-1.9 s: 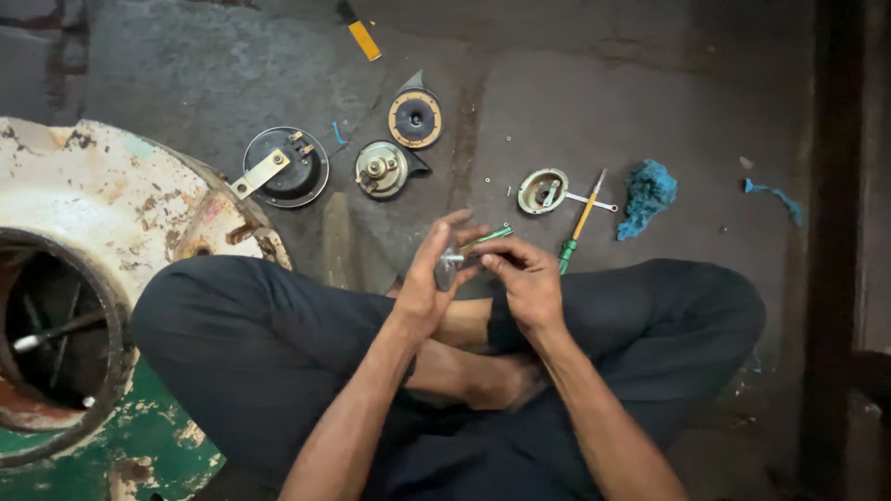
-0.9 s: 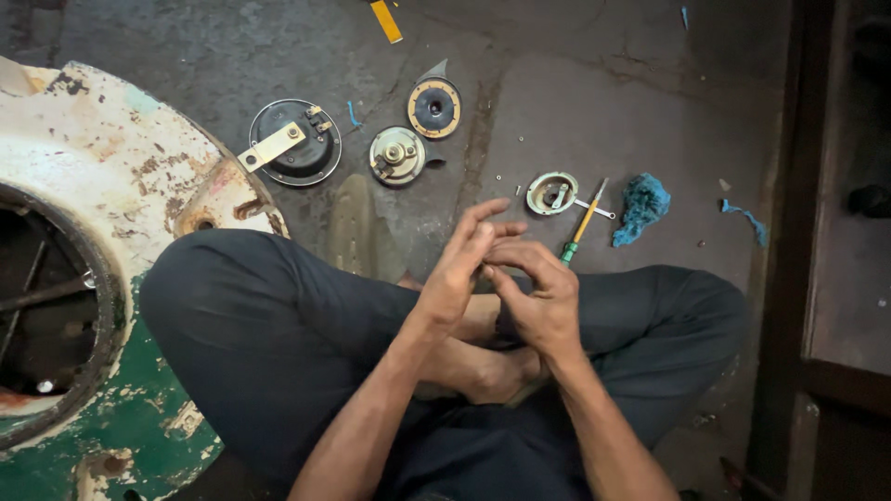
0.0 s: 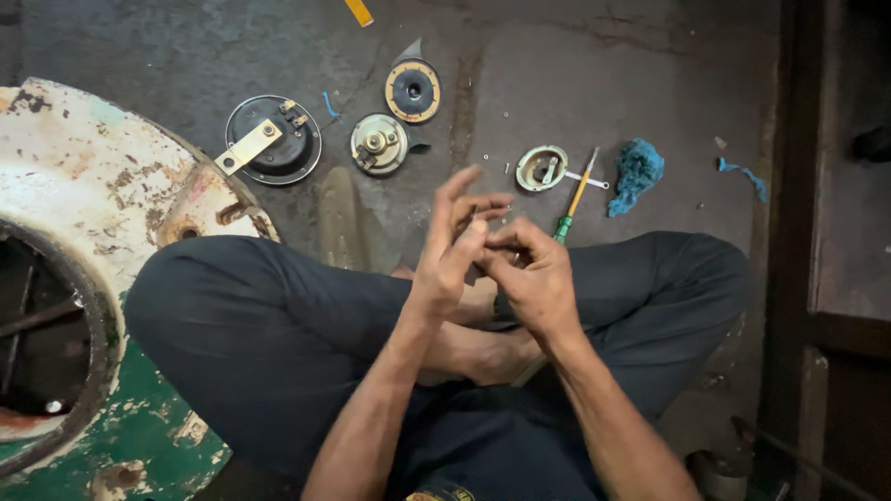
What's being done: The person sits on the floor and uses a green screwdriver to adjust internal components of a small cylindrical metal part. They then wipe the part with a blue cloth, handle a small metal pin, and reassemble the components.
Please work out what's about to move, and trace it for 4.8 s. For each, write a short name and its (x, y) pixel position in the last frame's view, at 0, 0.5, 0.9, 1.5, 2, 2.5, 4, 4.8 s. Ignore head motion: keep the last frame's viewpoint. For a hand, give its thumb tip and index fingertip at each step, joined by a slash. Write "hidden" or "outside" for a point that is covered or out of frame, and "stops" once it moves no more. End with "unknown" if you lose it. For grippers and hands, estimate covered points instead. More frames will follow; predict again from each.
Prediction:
small gray sandpaper piece: hidden hidden (477, 273) (501, 267) hidden hidden hidden hidden
left hand: (480, 224)/(472, 171) (480, 228)/(462, 169) (479, 228)/(470, 167) (480, 228)/(492, 171) (479, 230)/(512, 190) (473, 216)/(504, 179) (465, 205)/(497, 169) (464, 200)/(494, 161)
right hand: (479, 252)/(486, 248) (476, 246)/(481, 240) (480, 248)/(484, 243) (488, 266)/(497, 263) (489, 266)/(501, 264) (488, 248)/(492, 245) stops

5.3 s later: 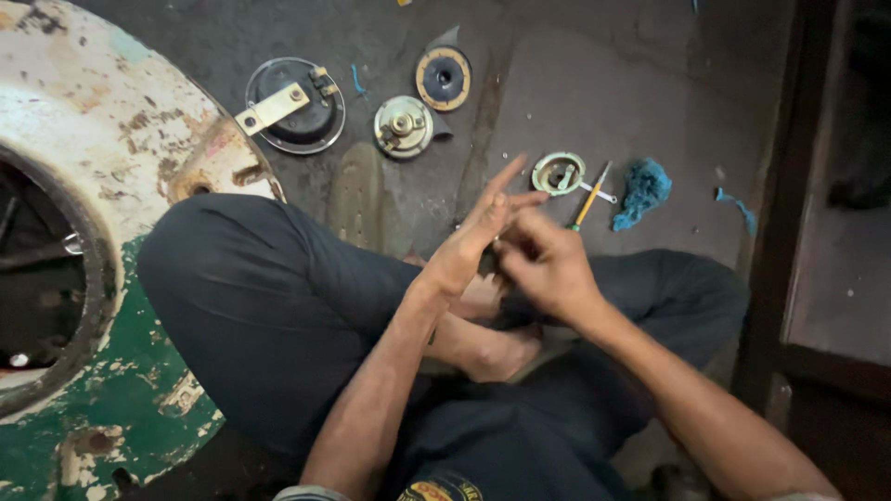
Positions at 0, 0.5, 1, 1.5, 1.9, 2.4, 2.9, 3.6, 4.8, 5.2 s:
round silver metal disc with center pin: (489, 257) (484, 253) (489, 246) (485, 255) (486, 253) (484, 238) (481, 237) (486, 243) stops
left hand: (499, 194)/(524, 157) (490, 186)/(523, 142) (482, 187)/(517, 138) (485, 186)/(517, 142) (486, 189)/(514, 140) (466, 168)/(500, 123) (462, 168)/(493, 118) (473, 179)/(499, 117) stops
right hand: (507, 241)/(516, 241) (501, 249)/(510, 245) (503, 235)/(514, 234) (498, 242)/(511, 240) (498, 243)/(511, 243) (495, 258)/(509, 258) (489, 268)/(499, 262) (496, 250)/(508, 250) (499, 251)/(511, 249) (505, 238)/(518, 238)

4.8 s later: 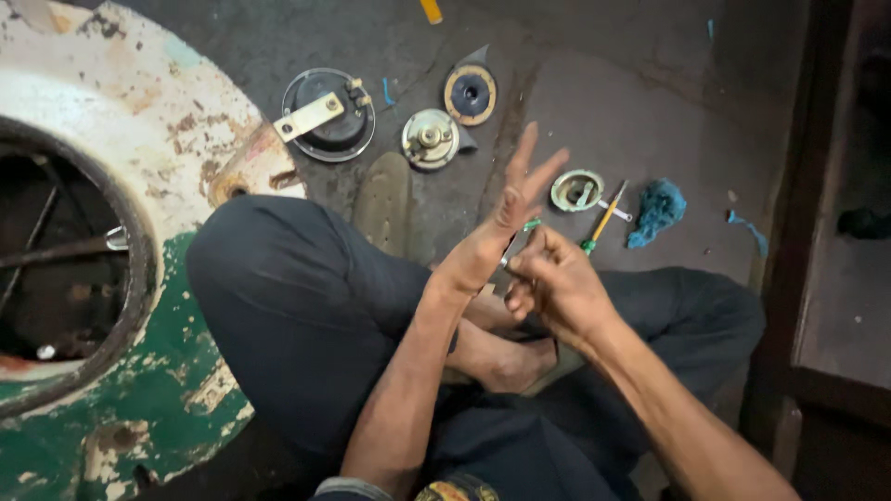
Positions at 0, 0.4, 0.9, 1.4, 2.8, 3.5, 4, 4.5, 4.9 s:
round silver metal disc with center pin: (507, 253) (508, 249) (515, 238) (512, 236) (501, 241) (342, 277) (328, 293) (304, 302) (322, 298)
small gray sandpaper piece: hidden hidden hidden hidden (557, 287) (426, 282) (392, 290) hidden hidden
left hand: (501, 188)/(529, 127) (495, 189)/(524, 128) (515, 189)/(545, 154) (511, 189)/(543, 156) (442, 188)/(515, 147) (254, 245)/(324, 176) (254, 263)/(316, 200) (244, 286)/(305, 213) (254, 278)/(326, 210)
right hand: (513, 262)/(524, 262) (519, 250)/(532, 251) (551, 225)/(535, 229) (556, 227)/(535, 227) (556, 262)/(549, 247) (441, 268)/(415, 256) (406, 273)/(396, 267) (358, 283)/(363, 294) (361, 279)/(367, 294)

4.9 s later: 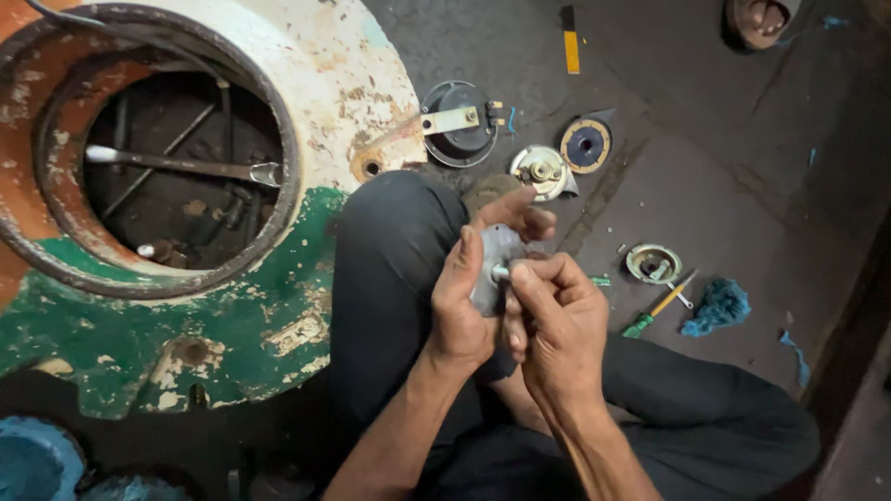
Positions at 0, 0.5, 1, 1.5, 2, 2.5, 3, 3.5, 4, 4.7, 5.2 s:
left hand: (455, 232)/(521, 198) (457, 222)/(520, 192) (451, 219)/(519, 189) (453, 220)/(519, 188) (453, 220)/(520, 187) (451, 222)/(519, 185) (454, 223)/(523, 185) (456, 219)/(524, 181) stops
right hand: (521, 268)/(518, 283) (522, 260)/(518, 272) (520, 258)/(518, 272) (522, 255)/(522, 268) (526, 255)/(525, 269) (526, 253)/(523, 265) (528, 256)/(523, 265) (529, 257)/(525, 268) (532, 255)/(526, 263) (532, 257)/(527, 266) (550, 259)/(546, 274)

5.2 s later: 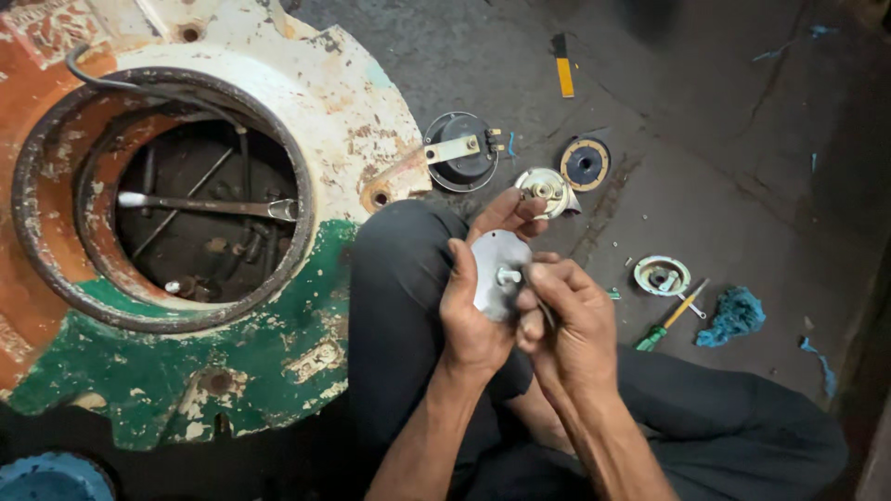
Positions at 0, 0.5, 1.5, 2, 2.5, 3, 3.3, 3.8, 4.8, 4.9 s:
round silver metal disc with center pin: (501, 274) (506, 276) (496, 266) (505, 272) (506, 270) (493, 260) (473, 236) (462, 216) (499, 261) (493, 257)
small gray sandpaper piece: (537, 303) hidden hidden hidden (592, 310) (638, 287) (602, 267) (600, 271) hidden hidden
left hand: (447, 242)/(515, 193) (448, 243)/(516, 192) (448, 237)/(509, 187) (451, 235)/(517, 190) (442, 230)/(519, 179) (432, 217)/(503, 172) (411, 193)/(482, 153) (402, 175)/(476, 141) (481, 210)/(503, 176) (478, 206)/(498, 176)
right hand: (546, 272)/(543, 287) (541, 275)/(538, 286) (527, 266)/(527, 283) (529, 261)/(526, 269) (600, 267)/(593, 280) (657, 263)/(645, 268) (612, 250)/(604, 252) (621, 248)/(601, 247) (674, 333)/(685, 324) (627, 328)/(635, 321)

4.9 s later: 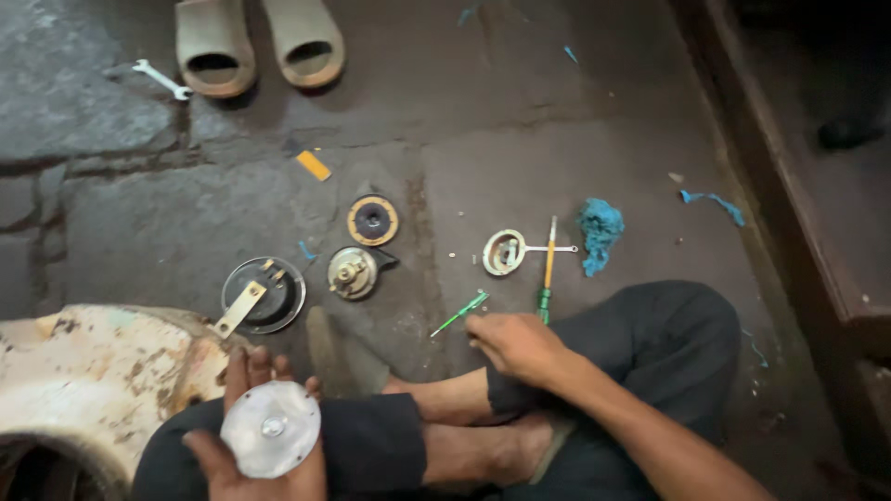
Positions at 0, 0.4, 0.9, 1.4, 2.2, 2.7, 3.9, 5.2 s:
round silver metal disc with center pin: (271, 427) (286, 394) (319, 392) (387, 364) (384, 356) (383, 352) (372, 350) (411, 344)
blue cloth rag: (600, 232) (600, 232) (602, 235) (488, 358) (414, 342) (462, 286) (410, 383) (456, 355)
left hand: (181, 437)/(238, 352) (206, 392)/(256, 325) (236, 379)/(293, 311) (324, 342)/(374, 290) (370, 347)/(382, 293) (310, 346)/(353, 283) (320, 344)/(347, 290) (388, 325)/(383, 297)
right hand: (470, 342)/(472, 331) (520, 279)/(519, 265) (606, 219)/(616, 218) (479, 321)/(478, 300) (412, 351)/(424, 335) (489, 291)/(475, 291) (439, 379)/(394, 355) (471, 353)/(440, 329)

